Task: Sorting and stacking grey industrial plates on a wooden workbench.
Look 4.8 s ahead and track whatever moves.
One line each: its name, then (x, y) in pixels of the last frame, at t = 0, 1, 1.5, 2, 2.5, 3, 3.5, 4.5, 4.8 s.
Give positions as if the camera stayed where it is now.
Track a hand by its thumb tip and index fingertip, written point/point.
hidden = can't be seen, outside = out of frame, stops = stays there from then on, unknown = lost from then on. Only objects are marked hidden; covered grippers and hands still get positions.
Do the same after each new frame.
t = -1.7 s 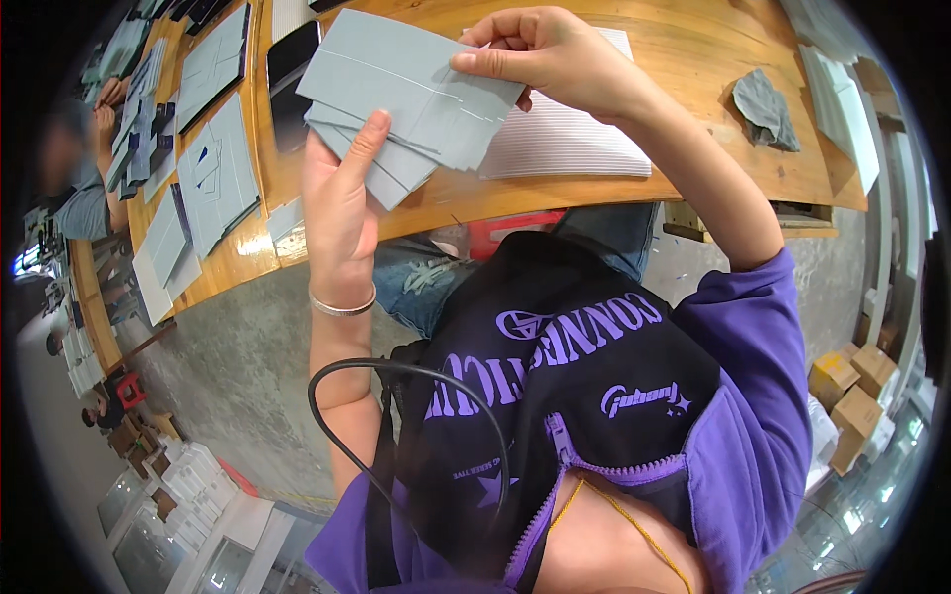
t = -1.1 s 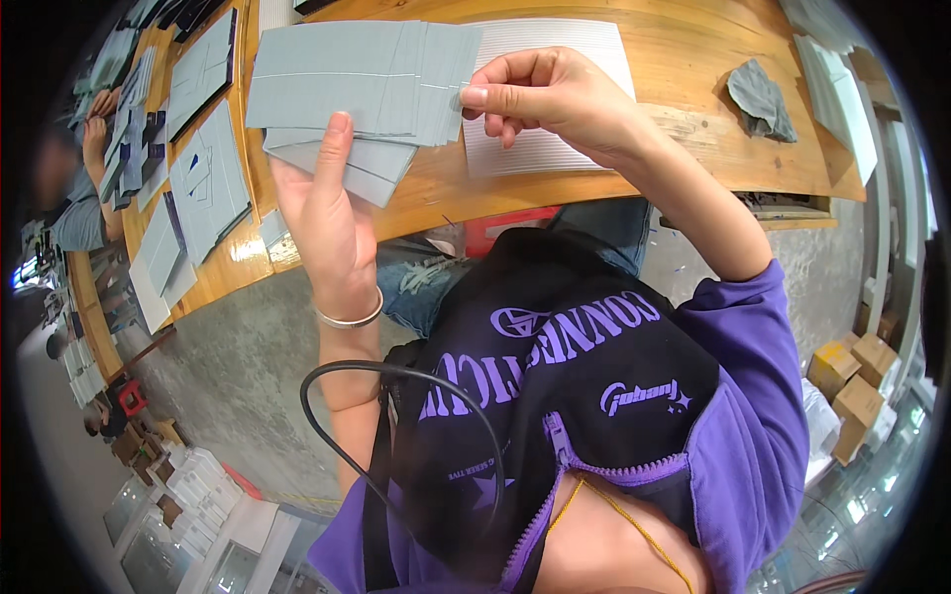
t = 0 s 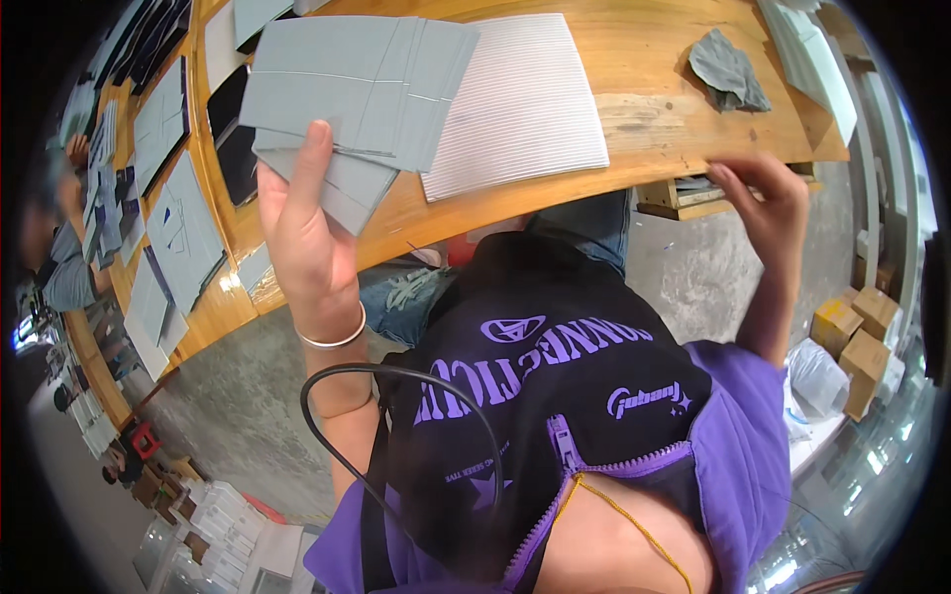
stack of grey plates: (354, 107) (393, 99) (414, 110) (420, 115) (423, 116) (419, 116) (424, 115) (423, 101) (478, 121)
left hand: (317, 129)/(302, 105) (349, 127)/(325, 98) (354, 130)/(324, 97) (399, 133)/(344, 94) (393, 136)/(364, 103) (381, 131)/(352, 101) unknown
right hand: (716, 168)/(711, 154) (528, 70)/(524, 85) (528, 61)/(530, 84) (522, 82)/(514, 88) (536, 47)/(538, 67) (536, 72)/(530, 83) (544, 71)/(532, 82) (772, 172)/(766, 165) (560, 4)/(540, 22)

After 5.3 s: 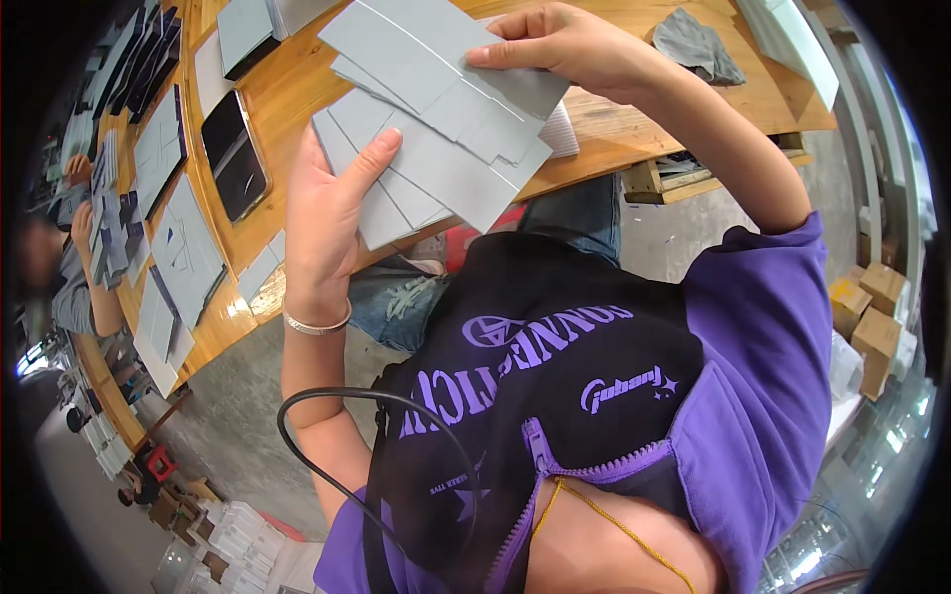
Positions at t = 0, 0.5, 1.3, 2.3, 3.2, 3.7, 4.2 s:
stack of grey plates: (409, 163) (385, 146) (397, 127) (378, 143) (389, 116) (410, 114) (422, 111)
batch of grey plates: hidden (470, 72) (483, 45) outside (568, 10) (589, 9) (589, 9)
left hand: (399, 134)/(375, 99) (382, 112)/(361, 88) (400, 99)/(374, 75) (364, 131)/(342, 104) (376, 122)/(354, 100) (396, 128)/(365, 103) (400, 123)/(379, 95)
right hand: (470, 57)/(450, 57) (494, 47)/(488, 58) (513, 13)/(504, 23) outside outside (497, 90)/(492, 97) (505, 79)/(496, 88)

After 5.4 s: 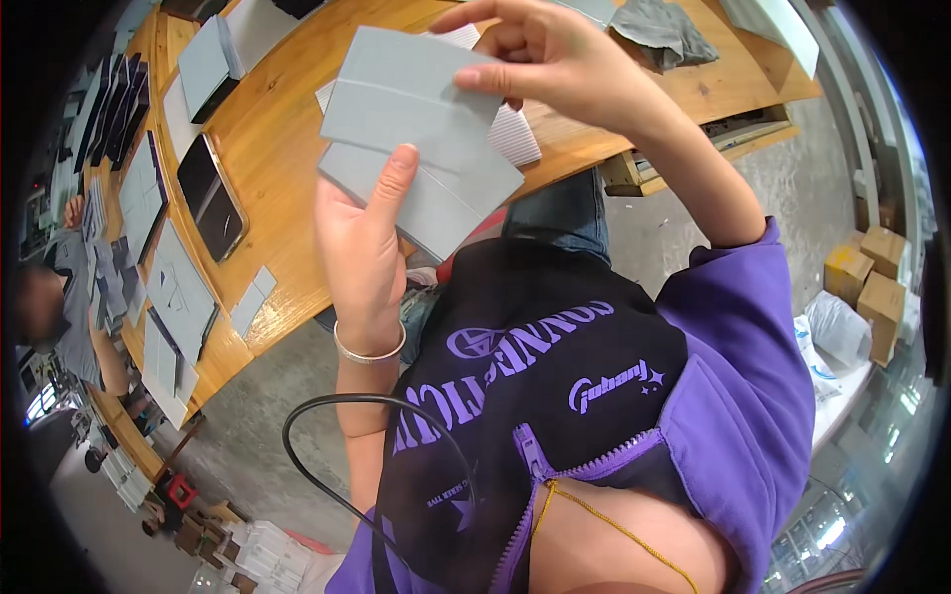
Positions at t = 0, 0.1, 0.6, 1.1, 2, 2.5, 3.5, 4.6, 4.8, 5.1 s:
stack of grey plates: (419, 141) (416, 174) (403, 158) (399, 154) (407, 161) (403, 135) (417, 144) (413, 144) stops
thin batch of grey plates: hidden (420, 50) (570, 16) hidden hidden hidden hidden hidden hidden hidden
thin batch of grey plates: hidden hidden hidden hidden (448, 51) (566, 14) hidden hidden hidden hidden
left hand: (405, 151)/(381, 121) (383, 159)/(375, 131) (354, 155)/(371, 131) (359, 150)/(365, 126) (398, 168)/(375, 140) (381, 149)/(366, 127) (402, 153)/(387, 132) (384, 146)/(373, 125) (376, 149)/(366, 127) (383, 154)/(364, 134)
right hand: (466, 76)/(442, 31) (481, 24)/outside outside (442, 114)/(454, 114) outside/(475, 6) outside (443, 58)/(456, 71) (456, 81)/(496, 94) (462, 90)/(476, 91) (466, 69)/(485, 87)

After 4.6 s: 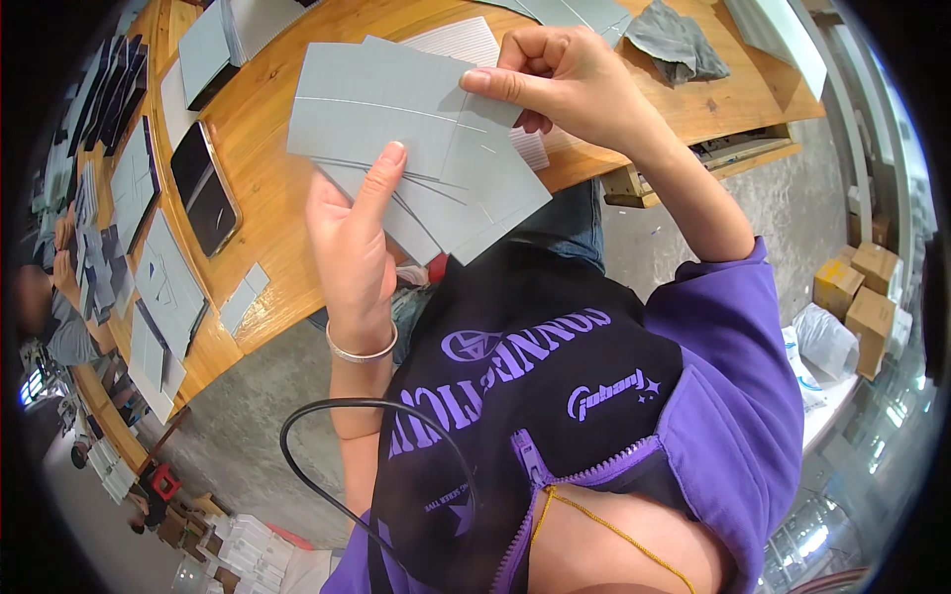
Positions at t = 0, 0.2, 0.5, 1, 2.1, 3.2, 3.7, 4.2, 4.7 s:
stack of grey plates: (419, 146) (412, 145) (414, 149) (414, 151) (424, 141) (428, 148) (436, 147) (428, 153) (505, 183)
left hand: (390, 147)/(377, 123) (381, 148)/(370, 125) (389, 154)/(368, 132) (397, 158)/(374, 134) (411, 156)/(389, 131) (414, 170)/(398, 148) (412, 161)/(408, 146) (406, 160)/(392, 137) (499, 181)/(479, 157)
right hand: (468, 83)/(508, 99) (474, 92)/(487, 95) (480, 72)/(497, 91) (485, 78)/(485, 88) (704, 151)/(705, 141) (492, 85)/(498, 88) (498, 80)/(500, 92) (676, 173)/(687, 163) (551, 110)/(545, 99)

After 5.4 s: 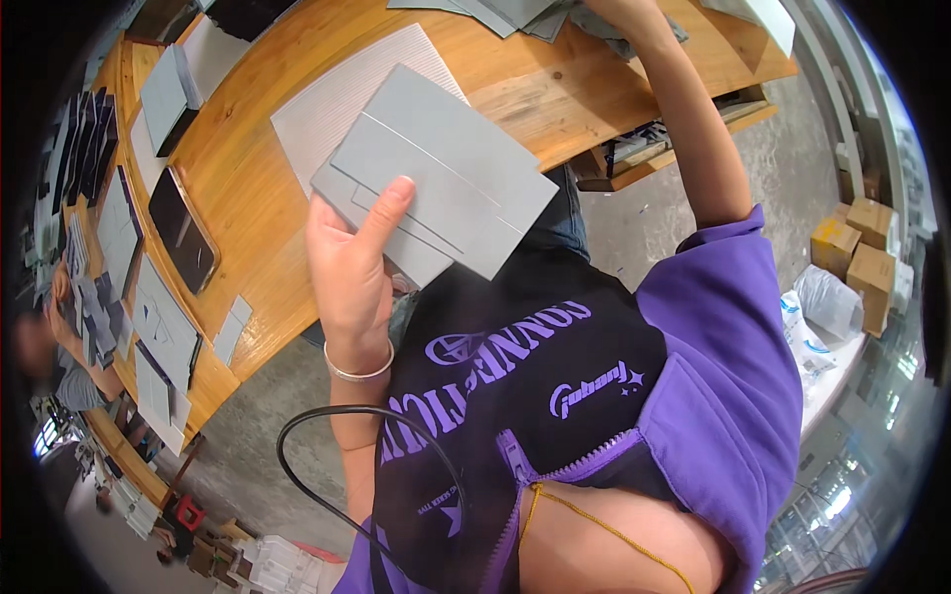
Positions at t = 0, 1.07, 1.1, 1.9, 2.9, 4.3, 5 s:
stack of grey plates: (431, 175) (371, 179) (370, 180) (374, 158) (360, 172) (404, 181) (372, 174)
left hand: (406, 184)/(380, 148) (342, 175)/(336, 148) (339, 175)/(335, 149) (344, 171)/(338, 152) (325, 175)/(315, 156) (393, 189)/(376, 151) (346, 176)/(342, 152)
right hand: outside outside outside (421, 106)/(427, 100) (445, 125)/(451, 135) (481, 24)/(484, 31) (443, 55)/(438, 61)

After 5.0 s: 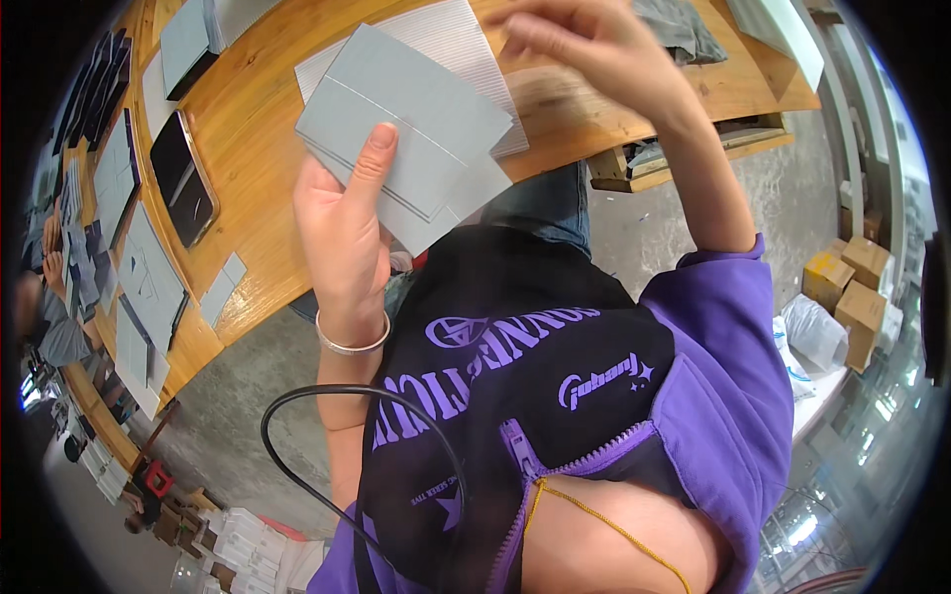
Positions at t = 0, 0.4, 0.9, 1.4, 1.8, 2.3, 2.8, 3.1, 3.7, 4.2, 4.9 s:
stack of grey plates: (404, 134) (424, 127) (407, 128) (419, 120) (415, 113) (416, 107) (414, 108) (423, 107) (424, 118) (412, 126) (381, 113)
thin batch of grey plates: hidden (527, 12) (564, 12) hidden hidden hidden hidden hidden hidden hidden hidden
left hand: (379, 130)/(375, 108) (413, 140)/(397, 103) (379, 126)/(375, 104) (420, 159)/(387, 112) (409, 145)/(374, 109) (377, 136)/(376, 114) (377, 136)/(367, 114) (409, 151)/(387, 116) (410, 144)/(402, 121) (388, 132)/(393, 115) (351, 128)/(351, 105)
right hand: (501, 27)/(491, 34) outside outside (490, 34)/(483, 28) (483, 39)/(477, 36) (478, 46)/(476, 39) (469, 43)/(466, 41) (480, 17)/(474, 14) (468, 21)/(456, 17) (452, 25)/(438, 23) (495, 74)/(489, 78)

